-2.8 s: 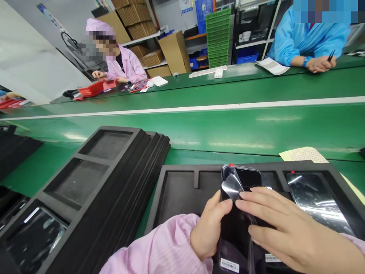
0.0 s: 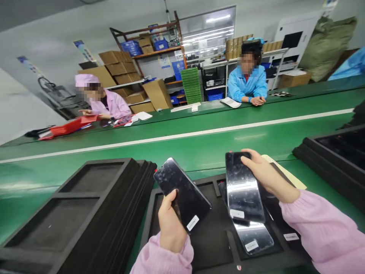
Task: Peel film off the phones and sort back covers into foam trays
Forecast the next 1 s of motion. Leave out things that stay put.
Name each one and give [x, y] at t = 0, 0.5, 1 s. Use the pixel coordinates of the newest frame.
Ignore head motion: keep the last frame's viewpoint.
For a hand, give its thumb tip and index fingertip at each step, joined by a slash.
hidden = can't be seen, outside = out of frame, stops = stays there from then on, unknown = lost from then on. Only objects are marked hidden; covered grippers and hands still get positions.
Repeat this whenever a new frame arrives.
black phone with screen film: [244, 189] [245, 212] [232, 184]
black phone with screen film: [182, 195] [217, 211] [219, 201]
left hand: [178, 189]/[177, 187] [216, 213]/[217, 201] [218, 217]/[220, 203]
right hand: [240, 156]/[239, 152] [222, 167]/[216, 170] [227, 202]/[224, 203]

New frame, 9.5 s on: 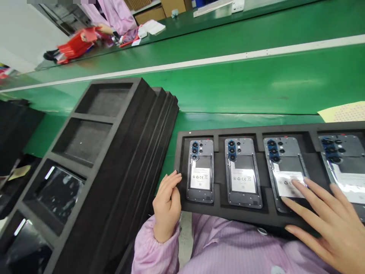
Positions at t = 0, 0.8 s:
right hand: [291, 223]/[283, 201] [257, 218]/[250, 201]

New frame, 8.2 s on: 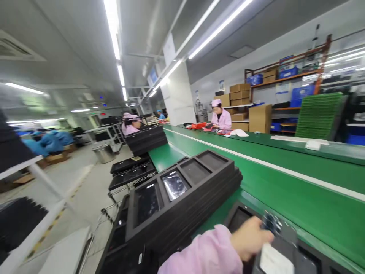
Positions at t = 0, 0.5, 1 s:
bunch of dark blue phones: [277, 247] [310, 272] outside

